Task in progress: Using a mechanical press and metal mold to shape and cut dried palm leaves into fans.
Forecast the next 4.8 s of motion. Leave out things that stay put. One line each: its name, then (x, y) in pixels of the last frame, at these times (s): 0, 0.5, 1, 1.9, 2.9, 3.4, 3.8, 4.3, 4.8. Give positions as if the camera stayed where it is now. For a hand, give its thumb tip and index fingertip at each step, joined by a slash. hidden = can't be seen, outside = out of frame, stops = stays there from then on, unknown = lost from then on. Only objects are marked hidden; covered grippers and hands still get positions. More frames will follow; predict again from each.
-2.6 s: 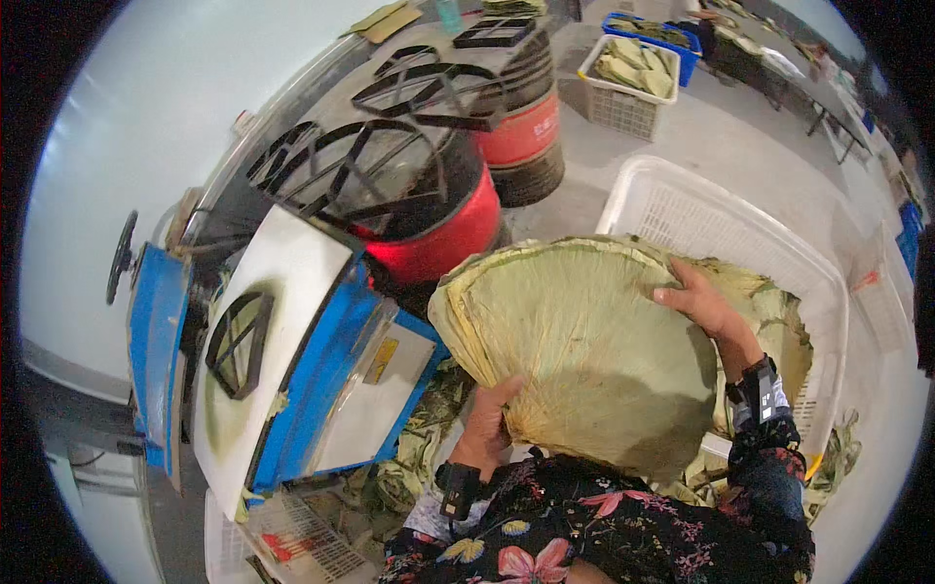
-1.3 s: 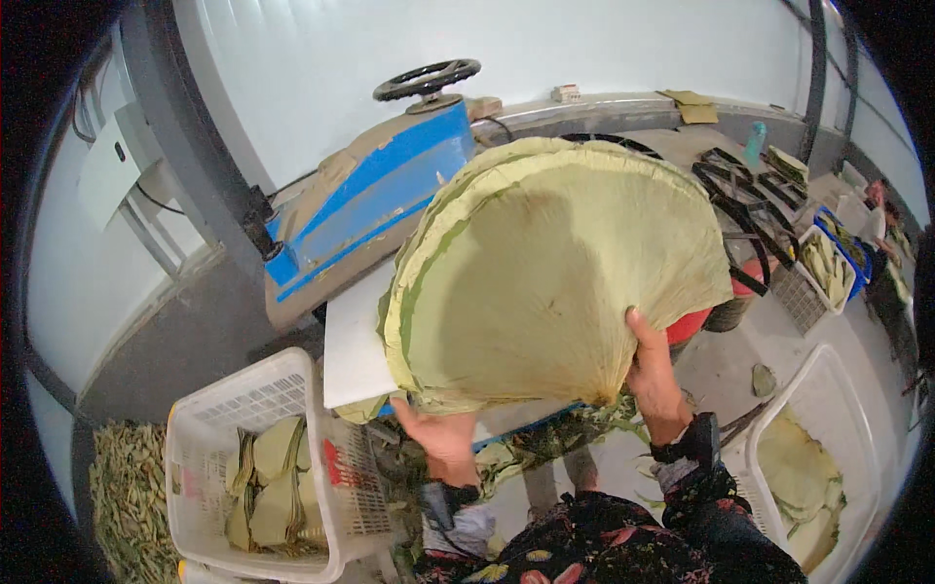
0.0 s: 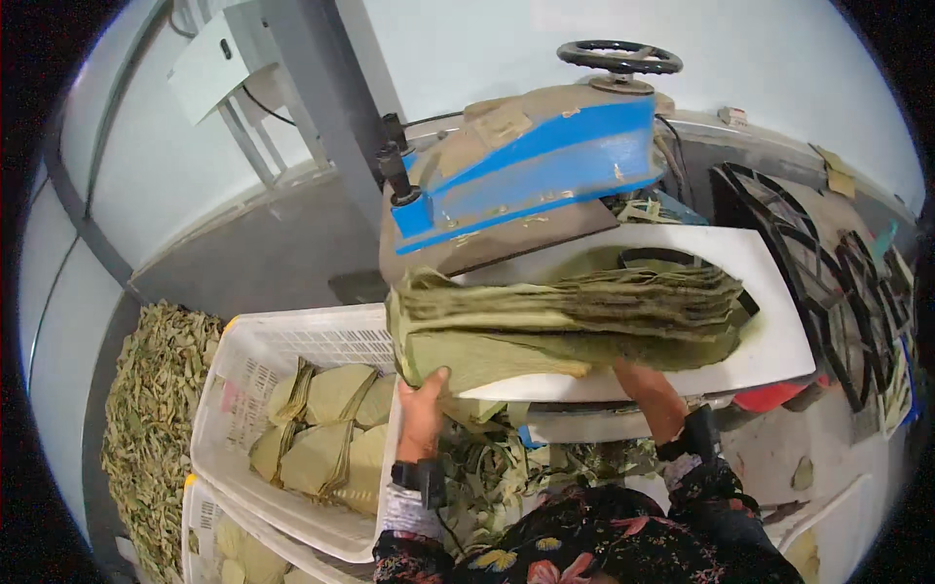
stack of dried green palm leaves: (562, 321) (618, 280) (638, 303) (625, 307) (613, 319) (617, 320) (630, 305) stops
larger fan-shaped metal cutting mold: (687, 272) hidden hidden (779, 220) (641, 291) stops
blue press swing arm with handles: (519, 168) (519, 168) (519, 168) (519, 168) (519, 168) (519, 168) (519, 168) (528, 180) (586, 213)
left hand: (443, 369)/(428, 345) (491, 307)/(469, 283) (646, 396)/(651, 359) (653, 399)/(654, 361) (654, 400)/(658, 377) (648, 398)/(654, 369) (445, 200)/(405, 173) (395, 165)/(385, 169) (405, 207)/(397, 199)
right hand: (604, 354)/(603, 341) (649, 351)/(653, 333) (682, 370)/(683, 352) (802, 248)/(801, 230) (663, 294)/(656, 282) (658, 304)/(650, 293) (666, 369)/(676, 321) (638, 394)/(649, 350) (650, 354)/(662, 287)

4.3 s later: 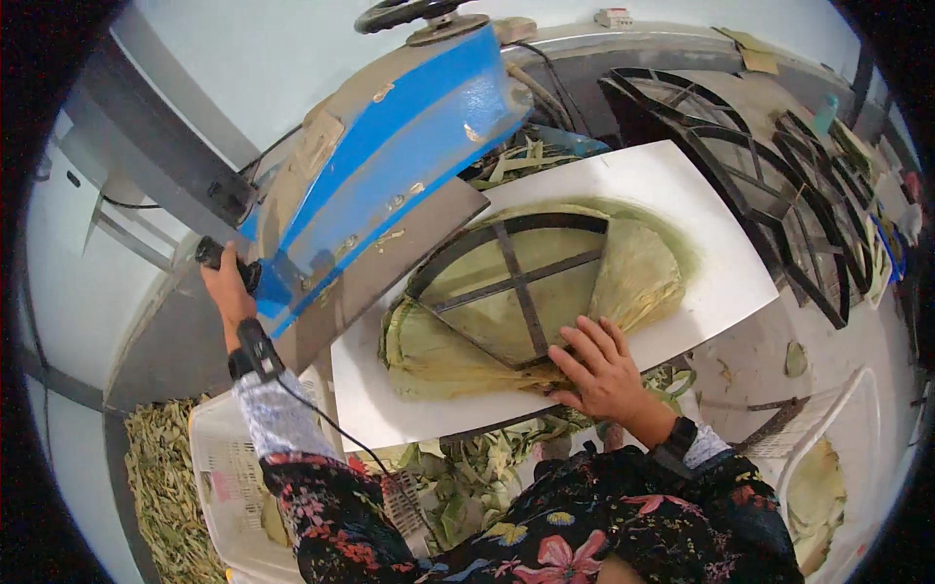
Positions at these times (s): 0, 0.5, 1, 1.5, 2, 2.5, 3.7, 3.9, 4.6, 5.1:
stack of dried green palm leaves: (519, 296) (519, 296) (519, 296) (519, 296) (519, 296) (519, 296) (519, 296) (519, 296) (455, 447) (291, 466)
larger fan-shaped metal cutting mold: (517, 283) (517, 283) (517, 283) (517, 283) (517, 283) (517, 283) (526, 297) (527, 292) (591, 257) (594, 281)
blue press swing arm with handles: (373, 182) (422, 215) (465, 225) (481, 225) (481, 230) (409, 218) (374, 150) stops
palm leaf offcuts: hidden hidden hidden hidden hidden (642, 312) (482, 574) hidden hidden hidden
left hand: (228, 241)/(224, 247) (219, 325)/(220, 306) (242, 304)/(260, 288) (282, 326)/(297, 308) (281, 323)/(294, 307) (257, 330)/(253, 306) outside/(512, 581) (562, 537)/(542, 524) (451, 522)/(433, 500) (312, 501)/(308, 494)
right hand: (557, 394)/(553, 348) (526, 396)/(520, 308) (550, 266)/(529, 307) (618, 264)/(579, 292) (617, 261)/(574, 295) (667, 246)/(690, 221) (523, 300)/(513, 266) (517, 295)/(506, 276) (600, 241)/(581, 218) (657, 284)/(650, 258)

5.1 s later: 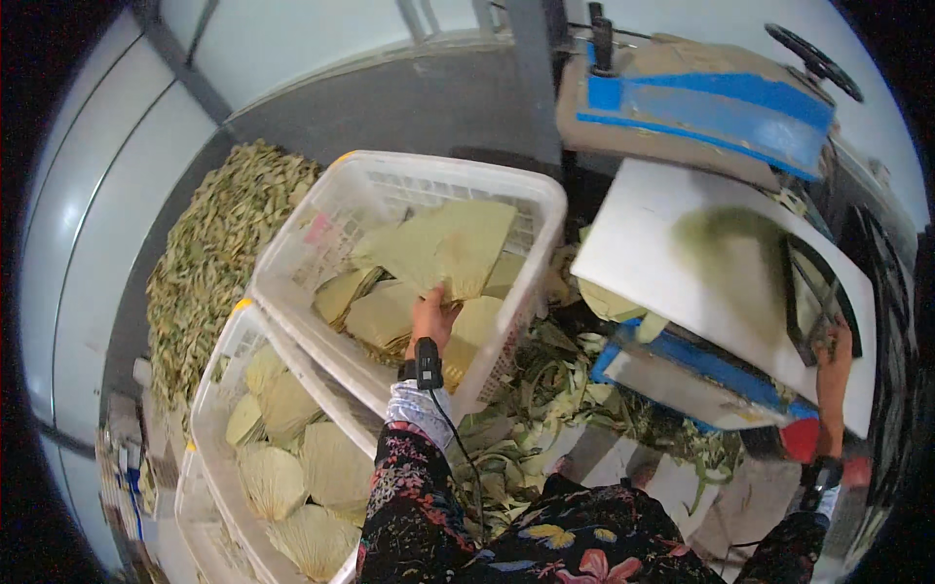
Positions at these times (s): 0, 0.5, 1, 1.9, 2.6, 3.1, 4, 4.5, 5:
larger fan-shaped metal cutting mold: (818, 299) (830, 326) stops
stack of pale dried palm leaves: hidden hidden hidden outside hidden outside (869, 471) (874, 407) (867, 297)
left hand: (438, 289)/(434, 283) (683, 454)/(690, 448) (702, 571)/(720, 571) (678, 564)/(704, 565) outside (792, 542)/(796, 528) (744, 424)/(769, 401) (703, 417)/(706, 384) (718, 320)/(710, 299)
right hand: (825, 348)/(833, 327) (681, 532)/(692, 518) outside outside outside outside (803, 491)/(809, 461) (813, 419)/(821, 400) (831, 361)/(828, 331)

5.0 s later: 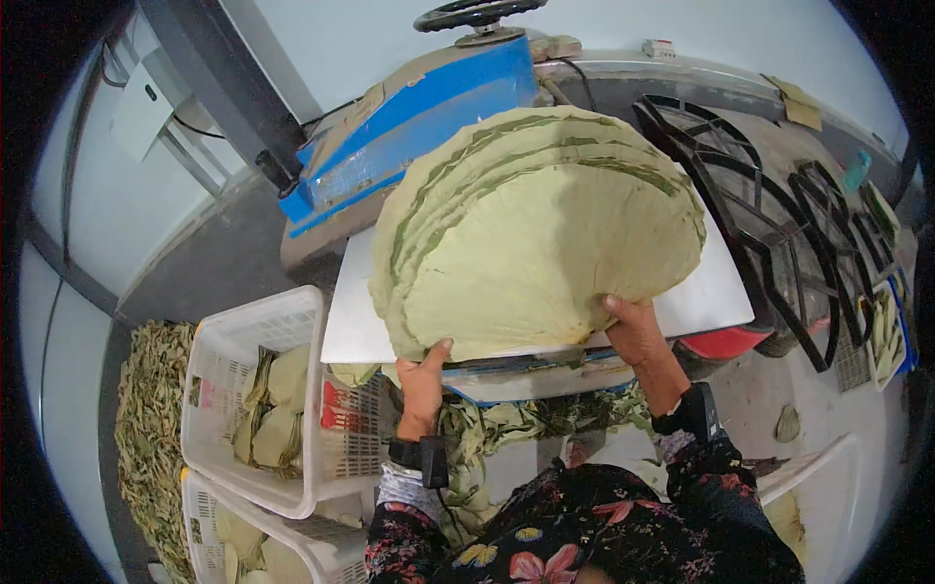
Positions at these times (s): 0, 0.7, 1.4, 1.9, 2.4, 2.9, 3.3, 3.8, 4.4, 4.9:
larger fan-shaped metal cutting mold: (600, 258) (600, 258) (600, 258) (613, 247) (658, 172) (490, 249) (479, 260) (480, 258) (481, 265) (486, 266)
stack of pale dried palm leaves: (538, 237) (435, 270) (440, 246) (458, 247) (468, 245) (440, 261) (439, 273) (448, 270) (451, 268) (461, 263)
left hand: (447, 343)/(435, 329) (373, 350)/(361, 331) (504, 351)/(502, 311) (514, 345)/(515, 316) (509, 345)/(514, 319) (517, 347)/(518, 319) (516, 357)/(515, 330) (512, 359)/(512, 334) (507, 363)/(509, 342) (506, 366)/(508, 344)
right hand: (607, 301)/(604, 266) (507, 325)/(504, 306) (518, 303)/(525, 295) (619, 269)/(622, 250) (677, 196)/(671, 150) (524, 255)/(506, 227) (504, 259)/(487, 236) (500, 259)/(485, 235) (500, 268)/(484, 241) (503, 274)/(484, 242)

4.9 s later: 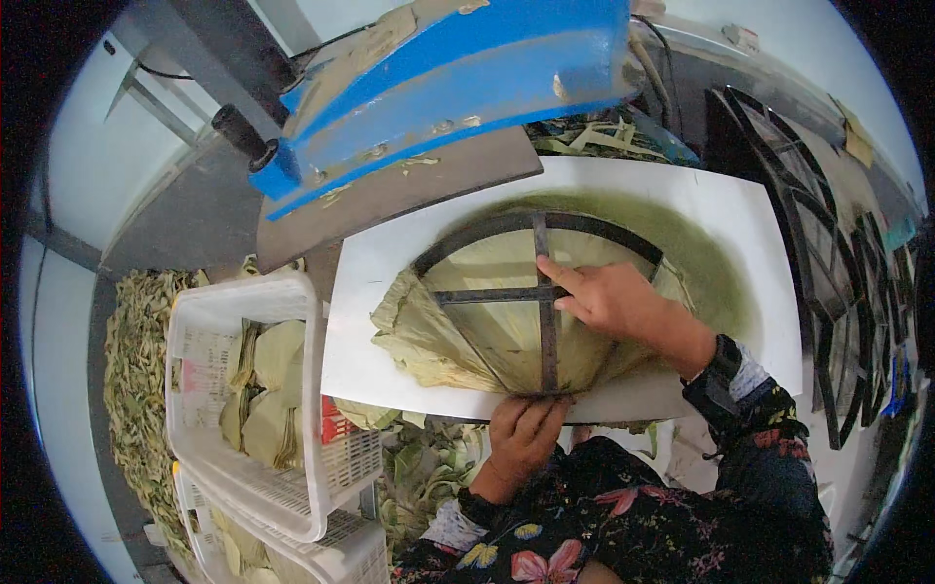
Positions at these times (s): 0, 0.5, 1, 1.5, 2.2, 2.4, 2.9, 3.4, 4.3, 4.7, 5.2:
larger fan-shaped metal cutting mold: (544, 295) (541, 294) (648, 273) (825, 270) (828, 283) (828, 283) (828, 283) (828, 283) hidden hidden hidden
stack of pale dried palm leaves: (523, 310) (510, 311) (531, 301) (544, 296) (515, 267) (522, 266) (485, 294) (521, 294) (515, 308) stops
smaller fan-shaped metal cutting mold: hidden hidden (879, 247) (879, 247) (879, 247) (879, 247) (868, 240) (899, 186) (545, 299) (542, 296) (539, 305)
left hand: (552, 421)/(562, 401) (562, 426)/(563, 403) (544, 415)/(551, 391) (541, 417)/(545, 389) (478, 403)/(475, 387) (491, 415)/(484, 395) (460, 418)/(439, 413) (527, 401)/(521, 378) (560, 412)/(573, 389) (556, 403)/(567, 383) (538, 419)/(550, 396)
right hand: (564, 308)/(543, 259) (567, 302)/(547, 257) (661, 295)/(664, 242) (839, 303)/(851, 290) (880, 273)/(877, 271) (865, 268)/(865, 264) (863, 262)/(865, 266) (898, 202)/(888, 192) (586, 309)/(585, 288) (573, 305)/(575, 287) (569, 317)/(561, 296)

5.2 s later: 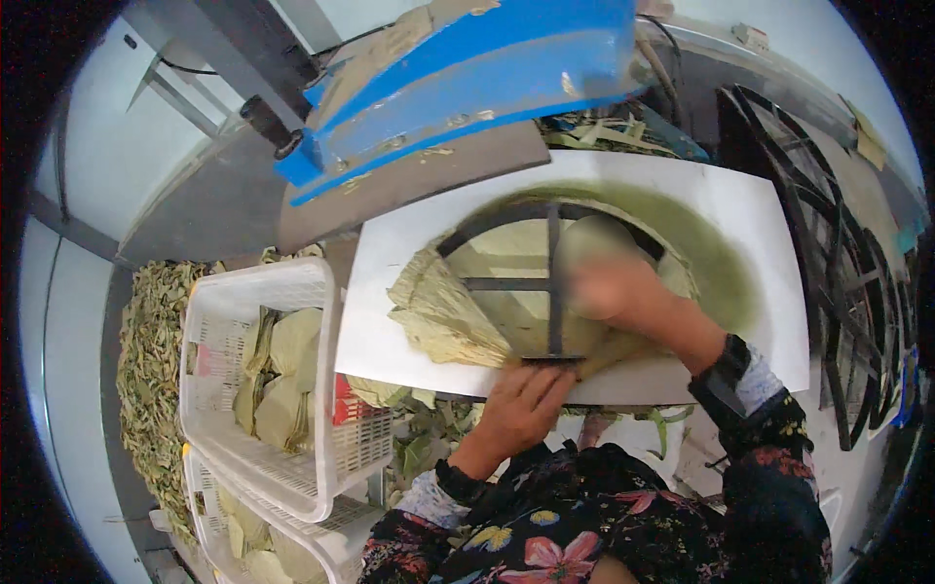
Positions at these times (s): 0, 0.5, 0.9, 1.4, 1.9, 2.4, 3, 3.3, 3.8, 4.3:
blue press swing arm with handles: (453, 85) (457, 106) (452, 111) (478, 153) (539, 162) (567, 180) (551, 171) (495, 148) (448, 108) (448, 108)
stack of pale dried palm leaves: (529, 292) (545, 292) (545, 292) (545, 292) (545, 292) (545, 292) (545, 292) (545, 292) (575, 287) (556, 270)
left hand: (549, 396)/(561, 372) (265, 111)/(251, 110) (279, 107)/(273, 114) (216, 198)/(233, 175) (245, 166)/(267, 156) (276, 198)/(296, 185) (264, 205)/(289, 188) (232, 167)/(243, 148) (534, 341)/(509, 249) (596, 377)/(606, 306)
right hand: (581, 296)/(574, 277) (603, 337)/(618, 291) (606, 360)/(634, 317) (534, 361)/(563, 273) (512, 254)/(490, 301) (601, 295)/(567, 324) (586, 306)/(551, 320) (489, 337)/(509, 253) (703, 274)/(714, 277) (685, 280)/(679, 255)

